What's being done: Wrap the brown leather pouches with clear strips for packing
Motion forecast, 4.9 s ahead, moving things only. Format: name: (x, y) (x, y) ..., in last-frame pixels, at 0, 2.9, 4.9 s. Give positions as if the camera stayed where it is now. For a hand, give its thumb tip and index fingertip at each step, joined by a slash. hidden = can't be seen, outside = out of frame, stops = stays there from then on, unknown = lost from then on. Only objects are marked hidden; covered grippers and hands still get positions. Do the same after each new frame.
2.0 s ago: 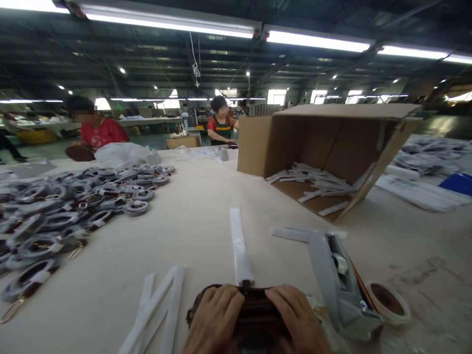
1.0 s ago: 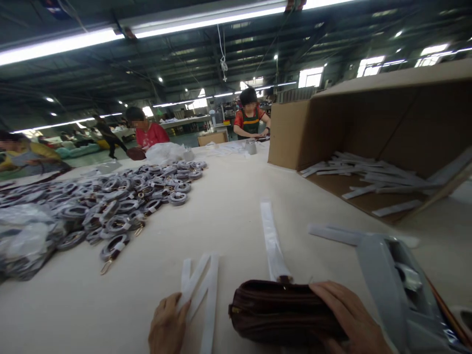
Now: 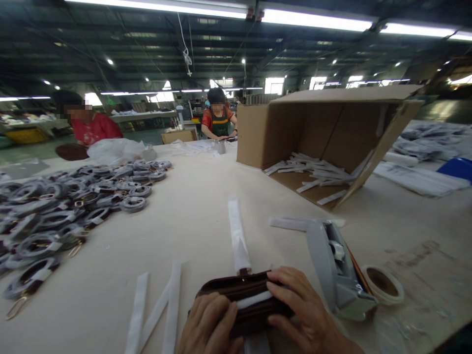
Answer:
brown leather pouch: (243, 303) (241, 253) (238, 258)
left hand: (231, 323)/(236, 310) (237, 244)/(240, 245) unknown

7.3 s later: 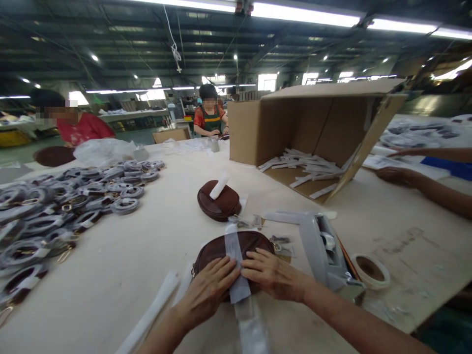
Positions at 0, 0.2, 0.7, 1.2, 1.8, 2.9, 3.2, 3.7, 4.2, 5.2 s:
white foam strip: (284, 217) (284, 217) (284, 217) (284, 217) (284, 217) (284, 217) (274, 213) (288, 258) (269, 275) (302, 285)
white foam strip: (316, 214) (316, 214) (316, 214) (316, 214) (316, 214) (316, 214) (310, 215) (292, 233) (276, 294) (281, 233)
left hand: (223, 287)/(242, 270) (219, 288)/(243, 275) (218, 290)/(242, 280) (205, 284)/(240, 274) (224, 299)/(241, 284) (231, 294)/(242, 284) (225, 292)/(241, 283) (226, 292)/(241, 282) (227, 294)/(238, 275) (225, 291)/(237, 272)
right hand: (259, 276)/(242, 276) (257, 278)/(243, 279) (257, 280)/(245, 280) (261, 273)/(242, 275) (255, 287)/(246, 283) (280, 217)/(283, 214) (279, 211)/(280, 213) (310, 225)/(303, 223) (265, 263)/(265, 257) (290, 258)/(287, 258)

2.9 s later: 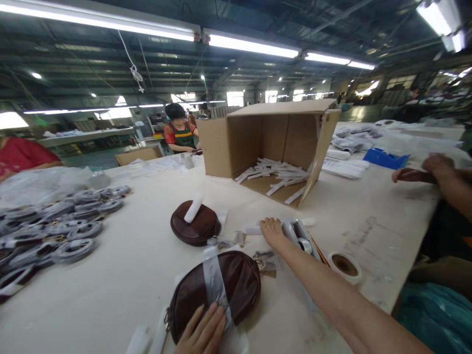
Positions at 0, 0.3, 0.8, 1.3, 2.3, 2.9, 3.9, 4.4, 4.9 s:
clear wrapping strip: (215, 286) (215, 291) (216, 291) (216, 292) (217, 294) (215, 291) (212, 288) (215, 290) (214, 296)
white foam strip: (254, 230) (251, 228) (275, 300) (256, 321) (282, 317) (252, 321) (253, 307) stops
white foam strip: (295, 223) (286, 222) (272, 248) (265, 323) (261, 247) (277, 229) stops
left hand: (214, 339)/(226, 321) (206, 339)/(225, 319) (207, 339)/(224, 319) (208, 341)/(218, 313) (206, 338)/(218, 309) (203, 327)/(225, 307) (208, 336)/(223, 318) (220, 337)/(225, 334) (222, 331)/(224, 334)
right hand: (260, 230)/(262, 226) (257, 224)/(258, 226) (282, 239)/(277, 236) (245, 291)/(246, 283) (269, 279)/(268, 278) (237, 332)/(241, 331) (234, 336)/(227, 351) (235, 341)/(226, 351) outside

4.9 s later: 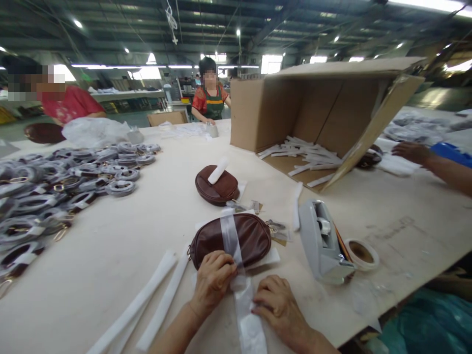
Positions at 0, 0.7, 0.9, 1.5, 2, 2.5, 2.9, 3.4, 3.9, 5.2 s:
left hand: (236, 268)/(237, 271) (235, 266)/(237, 270) (235, 266)/(237, 271) (228, 278)/(240, 269) (230, 275)/(238, 268) (230, 278)/(238, 268) (230, 276)/(238, 266) (227, 266)/(238, 257) (230, 277)/(239, 269) (232, 282)/(242, 271)
right hand: (254, 308)/(255, 305) (257, 308)/(260, 293) (258, 303)/(256, 293) (264, 303)/(251, 305) (264, 299)/(252, 302) (262, 292)/(251, 301) (245, 271)/(243, 279) (257, 303)/(247, 314) (252, 305)/(243, 318) (253, 302)/(240, 299)

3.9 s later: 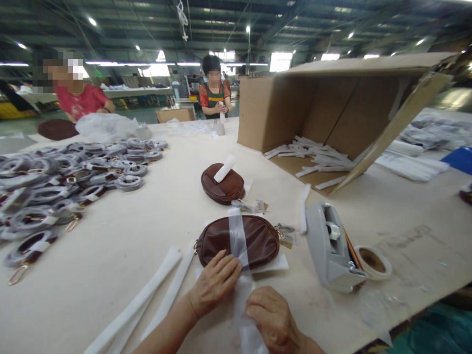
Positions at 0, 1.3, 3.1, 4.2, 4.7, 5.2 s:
piece of clear tape: hidden hidden hidden (350, 252) (354, 292) (286, 270)
right hand: (256, 308)/(246, 321) (256, 304)/(243, 301) (245, 252)/(247, 257) (354, 248)/(348, 259) (358, 303)/(354, 316) (278, 326)/(284, 326)

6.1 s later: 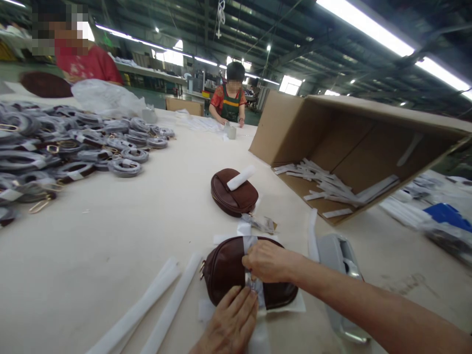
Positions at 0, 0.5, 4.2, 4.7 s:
brown leather pouch: (234, 193) (234, 193) (292, 316) (277, 350)
left hand: (250, 320)/(260, 308) (253, 314)/(259, 304) (246, 310)/(242, 306) unknown
right hand: (252, 273)/(250, 266) (254, 249)/(256, 242) unknown

